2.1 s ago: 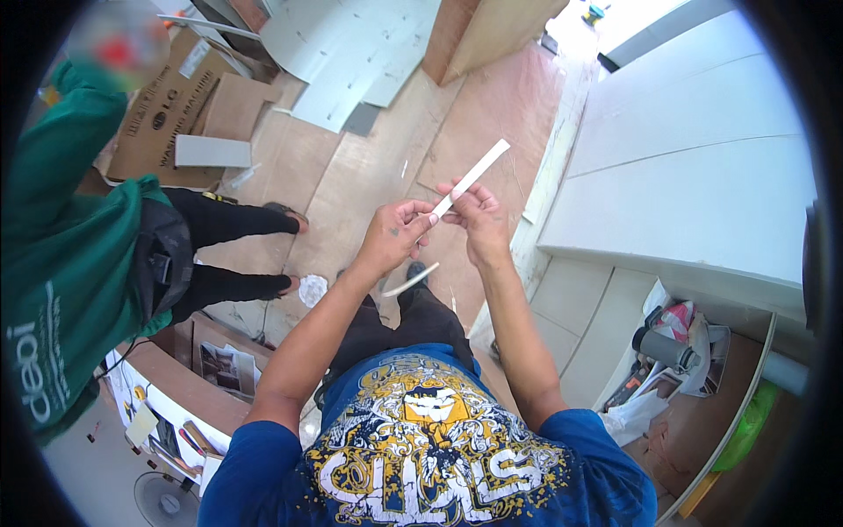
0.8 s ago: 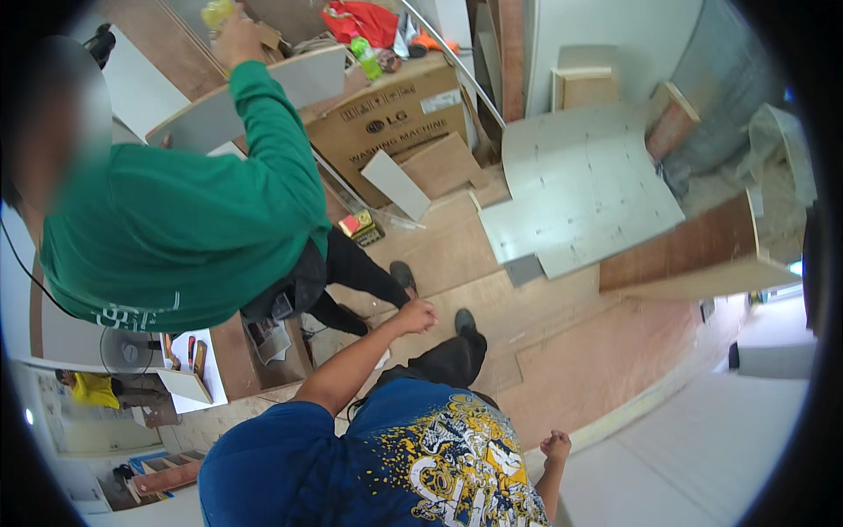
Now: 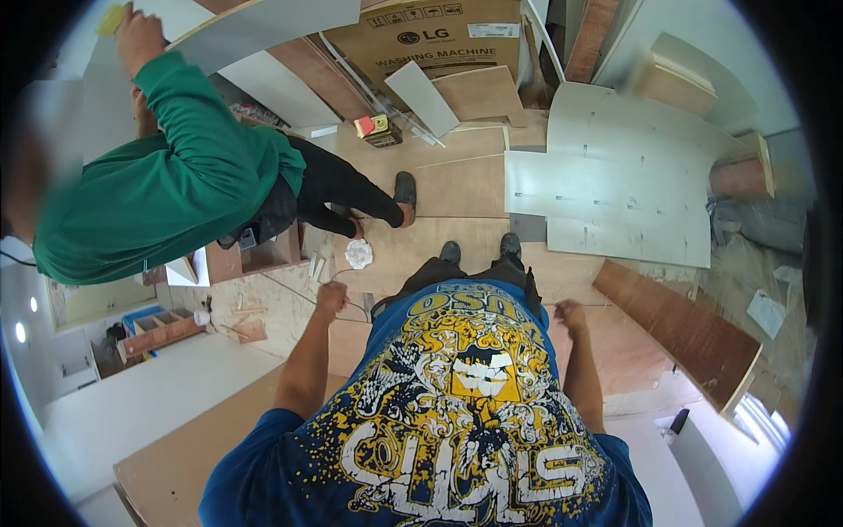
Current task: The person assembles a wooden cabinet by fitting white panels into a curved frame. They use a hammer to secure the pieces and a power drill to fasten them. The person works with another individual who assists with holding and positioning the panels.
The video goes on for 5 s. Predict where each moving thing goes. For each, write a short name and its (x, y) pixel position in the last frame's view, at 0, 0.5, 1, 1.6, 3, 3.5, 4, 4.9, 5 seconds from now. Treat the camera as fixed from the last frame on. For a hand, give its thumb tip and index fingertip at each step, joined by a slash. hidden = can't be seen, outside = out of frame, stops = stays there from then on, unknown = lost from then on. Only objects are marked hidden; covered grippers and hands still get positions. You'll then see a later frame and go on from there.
left hand: (345, 290)/(349, 289) (390, 315)/(391, 312) (386, 325)/(389, 324) (360, 315)/(364, 313) (394, 313)/(396, 312) (399, 301)/(401, 298) (412, 310)/(409, 308) (419, 326)/(423, 320) (424, 330)/(428, 325)
right hand: (559, 304)/(555, 307) (576, 258)/(573, 261) (550, 253)/(548, 255) (520, 263)/(522, 266) (535, 206)/(534, 207) (532, 201)/(530, 202) (526, 195)/(526, 197) (420, 49)/(414, 43) (478, 128)/(480, 130)

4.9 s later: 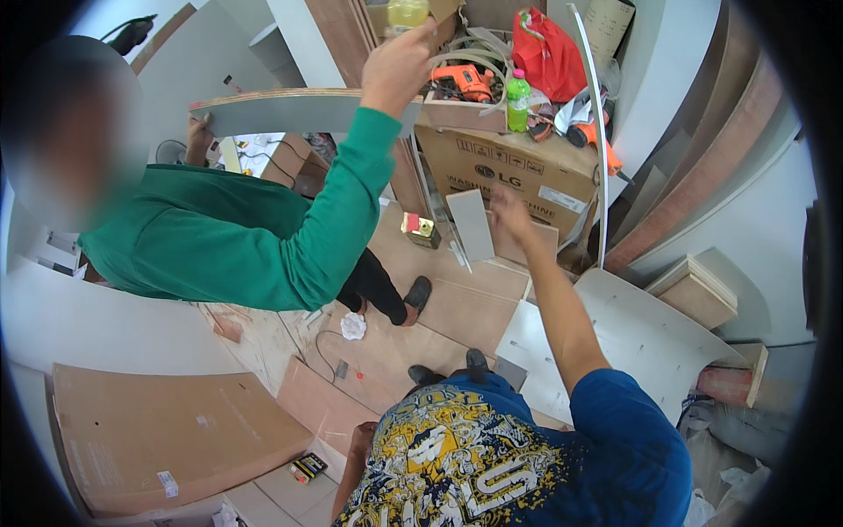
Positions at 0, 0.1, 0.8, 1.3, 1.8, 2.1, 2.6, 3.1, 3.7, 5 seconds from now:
left hand: (375, 426)/(380, 423) (377, 428)/(382, 426) (371, 381)/(375, 379) (376, 446)/(381, 444) (358, 440)/(363, 436) (348, 441)/(354, 439) (316, 442)/(327, 437) (258, 411)/(268, 404) (326, 456)/(328, 454) (209, 356)/(212, 358)
right hand: (493, 202)/(491, 190) (509, 287)/(510, 288) (528, 319)/(526, 320) (527, 365)/(529, 366) (498, 358)/(499, 359) (482, 360)/(481, 360) (333, 379)/(340, 380) (258, 403)/(265, 399) (336, 333)/(340, 334) (216, 251)/(230, 249)

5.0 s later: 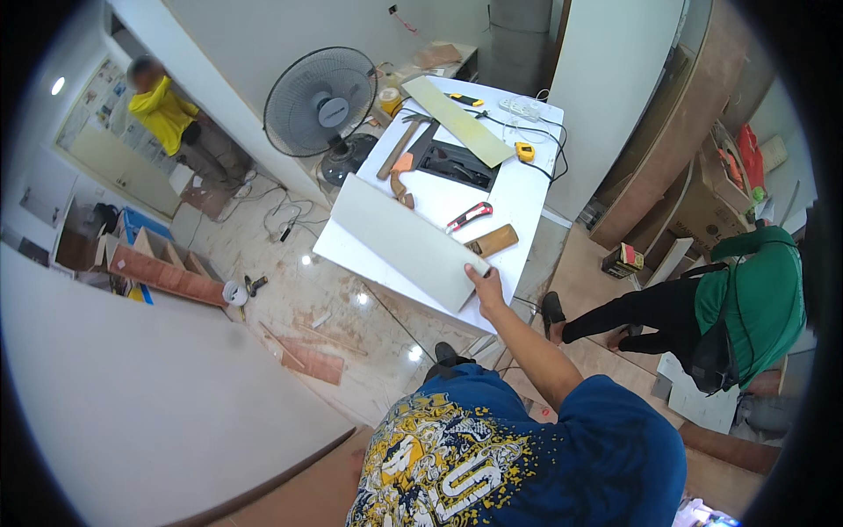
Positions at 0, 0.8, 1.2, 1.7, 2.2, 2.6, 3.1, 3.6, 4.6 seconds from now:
white rectangular panel: (406, 241) (398, 235) (402, 233) (562, 158) (611, 150) (642, 101) hidden hidden hidden
left hand: (372, 444)/(373, 444) (322, 340)/(325, 342) (320, 337)/(322, 336) (329, 323)/(332, 318) (324, 327)/(325, 331) (326, 334)/(328, 338) (355, 441)/(362, 440) (349, 394)/(358, 394) (331, 317)/(320, 314)
right hand: (466, 270)/(477, 267) (483, 266)/(483, 268) (489, 264)/(485, 270) (595, 281)/(581, 272) (602, 234)/(582, 223) (596, 227)/(578, 223) (493, 358)/(498, 358) (504, 360)/(507, 359) (500, 299)/(508, 285)

